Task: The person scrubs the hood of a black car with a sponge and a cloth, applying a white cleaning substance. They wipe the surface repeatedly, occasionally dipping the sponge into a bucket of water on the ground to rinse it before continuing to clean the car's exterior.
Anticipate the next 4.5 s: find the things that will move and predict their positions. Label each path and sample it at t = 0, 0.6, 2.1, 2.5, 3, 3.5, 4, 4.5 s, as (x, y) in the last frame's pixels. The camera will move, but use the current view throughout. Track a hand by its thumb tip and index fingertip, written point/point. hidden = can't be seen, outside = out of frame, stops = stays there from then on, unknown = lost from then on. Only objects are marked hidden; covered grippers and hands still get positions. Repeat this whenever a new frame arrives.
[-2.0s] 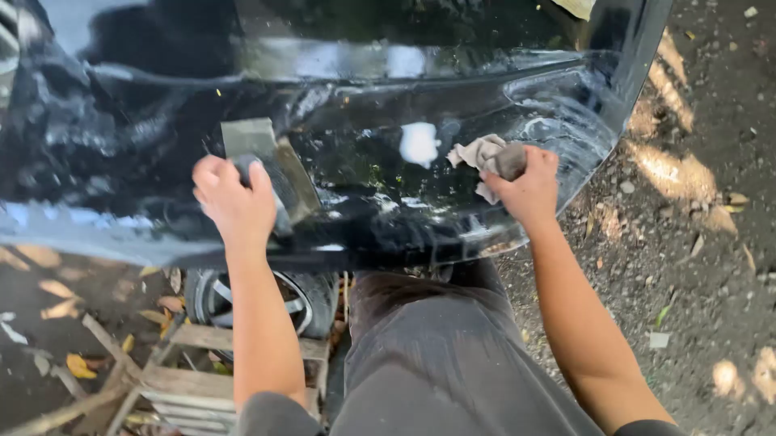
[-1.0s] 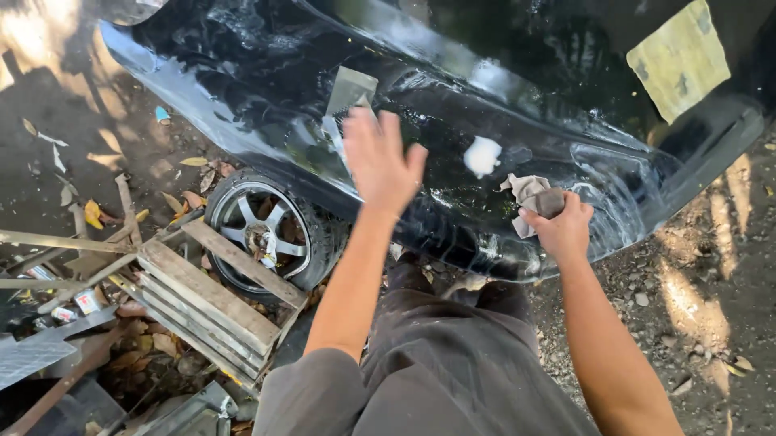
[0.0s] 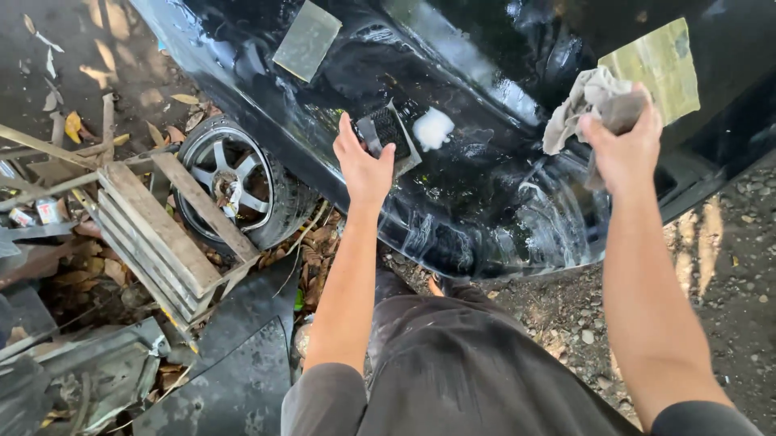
crumpled light grey cloth: (580, 107) (539, 143) stops
dark brown flat sanding block: (618, 119) (568, 199) (526, 209) (506, 227) (512, 233) (556, 211) (596, 190) (533, 220)
black textured rubber pad: (381, 132) (488, 169) (556, 126) (556, 126) (556, 126) (552, 117) (612, 52) (612, 52)
grey-brown sandpaper sheet: (404, 143) (502, 186) (576, 141) (576, 141) (576, 141) (534, 135) (552, 131) (548, 148)
folded grey sandpaper with yellow back: (307, 40) (307, 40) (481, 170) (493, 174) (483, 175) (460, 172) (442, 167) (446, 163)
left hand: (393, 143)/(342, 111) (485, 179)/(476, 157) (466, 158)/(465, 153) (479, 173)/(475, 155) (461, 173)/(464, 161) (430, 180)/(437, 160) (419, 179)/(415, 173) (430, 167)/(424, 154)
right hand: (586, 123)/(637, 87) (550, 205)/(541, 173) (522, 182)/(525, 156) (498, 178)/(499, 184) (504, 177)/(502, 166) (530, 138)/(556, 122) (587, 114)/(605, 114) (549, 169)/(557, 150)

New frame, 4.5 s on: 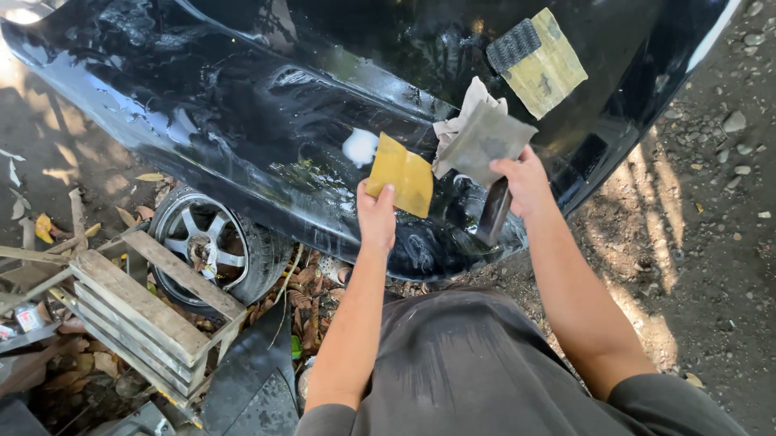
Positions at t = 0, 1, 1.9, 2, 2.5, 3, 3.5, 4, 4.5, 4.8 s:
crumpled light grey cloth: (463, 115) (463, 115) (463, 115) (463, 115) (463, 115) (463, 115) (463, 115) (463, 115) (463, 115) (430, 120)
dark brown flat sanding block: (493, 211) (453, 242) (468, 218) (471, 204) (426, 186) (440, 186) (419, 201) (397, 209) (373, 189) (335, 179)
grey-brown sandpaper sheet: (485, 143) (427, 182) (398, 177) (404, 184) (412, 185) (418, 194) (409, 197) (383, 208) (366, 186) (332, 173)
folded grey sandpaper with yellow back: (400, 176) (395, 162) (365, 160) (382, 154) (395, 161) (399, 160) (385, 174) (370, 189) hidden hidden
left hand: (389, 185)/(381, 176) (400, 182)/(404, 171) (362, 175)/(377, 161) (373, 172)/(386, 163) (380, 175)/(411, 164) (385, 172)/(414, 167) (378, 185)/(404, 179) (389, 205)/(387, 188) (380, 189)/(372, 182) (352, 190)/(318, 178)
right hand: (494, 162)/(496, 144) (442, 202)/(436, 174) (466, 193)/(469, 162) (472, 193)/(477, 154) (425, 230)/(430, 184) (458, 193)/(445, 170) (423, 228)/(421, 197) (411, 234)/(404, 188) (408, 241)/(393, 194) (430, 158)/(435, 109)

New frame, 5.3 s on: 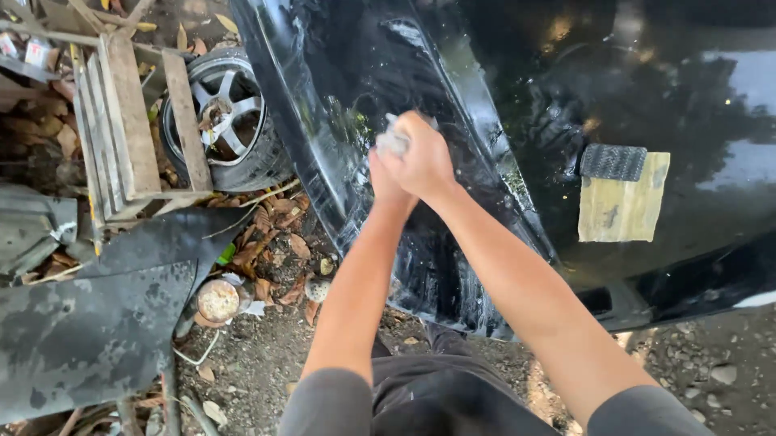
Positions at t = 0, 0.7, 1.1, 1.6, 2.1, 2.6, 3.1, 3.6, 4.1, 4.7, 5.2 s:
crumpled light grey cloth: (395, 138) (511, 154) (511, 153) (501, 153) (492, 162) (509, 150) (514, 149) (510, 151) (517, 150) (516, 152) (508, 148)
dark brown flat sanding block: (380, 131) (397, 108) (406, 107) (388, 104) (400, 134) (434, 160) (417, 116) (403, 82) (431, 127) (377, 89) (409, 113)
grey-brown sandpaper sheet: (382, 129) (399, 106) (410, 105) (405, 118) (401, 131) (437, 158) (420, 113) (405, 79) (435, 124) (380, 86) (411, 110)
left hand: (423, 154)/(417, 140) (404, 135)/(403, 104) (401, 127)/(401, 91) (401, 116)/(390, 89) (411, 162)/(399, 133) (430, 176)/(419, 144) (415, 140)/(407, 103) (415, 104)/(399, 72) (430, 151)/(419, 117) (389, 120)/(378, 86) (406, 136)/(394, 102)
right hand: (383, 146)/(399, 132) (495, 176)/(504, 149) (495, 175)/(503, 147) (495, 172)/(497, 144) (492, 181)/(488, 148) (495, 167)/(493, 135) stops

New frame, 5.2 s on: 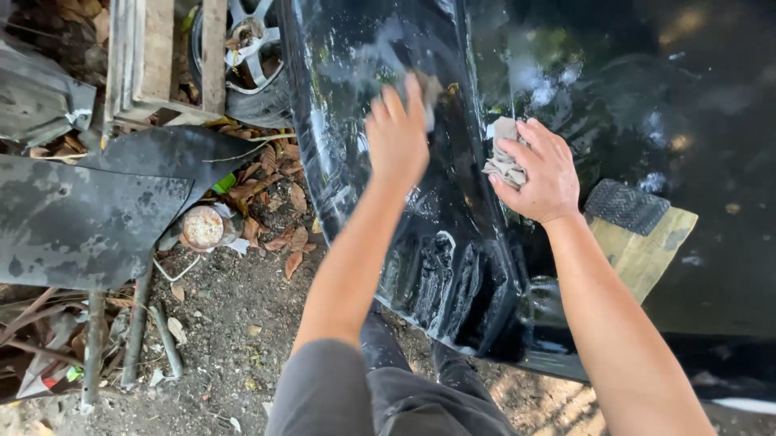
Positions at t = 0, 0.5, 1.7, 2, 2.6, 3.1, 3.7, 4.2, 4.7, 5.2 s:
dark brown flat sanding block: (421, 94) (439, 137) (411, 65) (418, 88) (411, 118) (395, 67) (406, 83) (405, 53) (444, 137) (434, 83)
grey-brown sandpaper sheet: (424, 92) (443, 136) (428, 70) (420, 86) (413, 116) (398, 64) (410, 81) (409, 51) (448, 136) (439, 82)
left hand: (412, 119)/(409, 78) (424, 154)/(433, 115) (433, 98)/(390, 48) (415, 123)/(415, 91) (401, 148)/(399, 118) (399, 100)/(392, 69) (398, 113)/(399, 76) (406, 94)/(403, 54) (436, 173)/(442, 139) (420, 118)/(430, 81)

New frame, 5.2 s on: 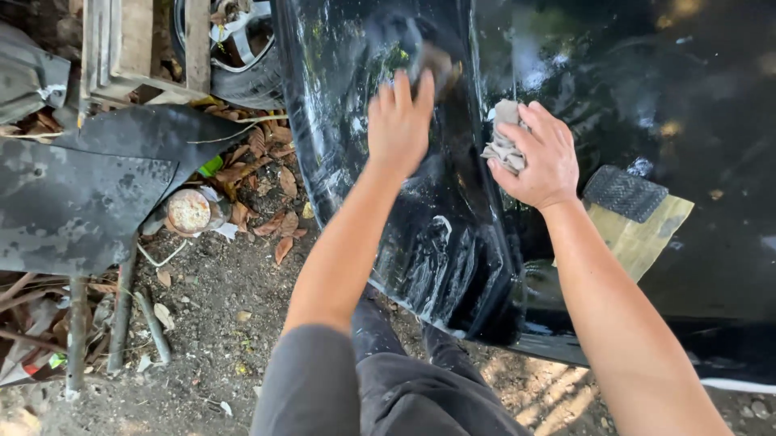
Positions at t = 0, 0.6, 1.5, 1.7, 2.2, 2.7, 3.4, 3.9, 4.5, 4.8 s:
crumpled light grey cloth: (504, 136) (510, 138) (507, 135) (504, 135) (508, 138) (507, 134) (510, 136) (523, 133) (520, 135) (516, 134)
dark brown flat sanding block: (429, 73) (422, 94) (417, 94) (404, 58) (422, 126) (359, 37) (384, 41) (406, 64) (410, 71) (437, 114)
grey-brown sandpaper sheet: (434, 71) (426, 92) (421, 91) (406, 55) (425, 125) (361, 34) (387, 37) (409, 61) (414, 68) (442, 113)
left hand: (415, 109)/(425, 70) (415, 135)/(416, 96) (406, 131)/(412, 91) (399, 104)/(394, 58) (415, 153)/(416, 121) (376, 88)/(368, 50) (385, 85)/(380, 46) (414, 99)/(402, 64) (419, 111)/(413, 75) (432, 145)/(435, 113)
right hand: (493, 162)/(501, 129) (499, 157)/(507, 124) (497, 159)/(505, 125) (495, 158)/(504, 127) (498, 160)/(506, 127) (496, 162)/(504, 131) (499, 160)/(511, 128) (512, 158)/(521, 123) (509, 164)/(520, 129) (504, 163)/(513, 129)

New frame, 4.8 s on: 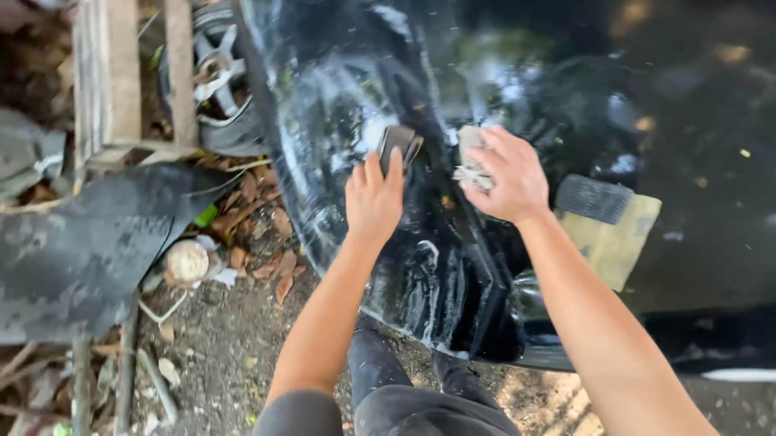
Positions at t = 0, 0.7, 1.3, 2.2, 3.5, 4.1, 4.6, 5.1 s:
crumpled light grey cloth: (472, 159) (471, 164) (465, 170) (478, 187) (506, 235) (499, 235) (509, 241) (499, 261)
dark brown flat sanding block: (395, 148) (394, 145) (365, 100) (401, 161) (402, 180) (393, 197) (403, 202) (368, 183)
grey-brown sandpaper sheet: (400, 147) (399, 143) (369, 98) (404, 161) (404, 178) (396, 192) (405, 197) (371, 179)
left hand: (396, 176)/(393, 147) (383, 169)/(378, 133) (370, 136)/(366, 104) (407, 183)/(405, 161) (414, 210)/(403, 172) (405, 224)/(388, 183) (413, 230)/(399, 206) (377, 212)/(366, 178)
right hand: (465, 186)/(468, 154) (463, 186)/(467, 155) (458, 189)/(460, 160) (467, 213)/(473, 193) (486, 274)/(504, 236) (482, 277)/(493, 244) (489, 281)/(504, 244) (481, 275)/(494, 257)

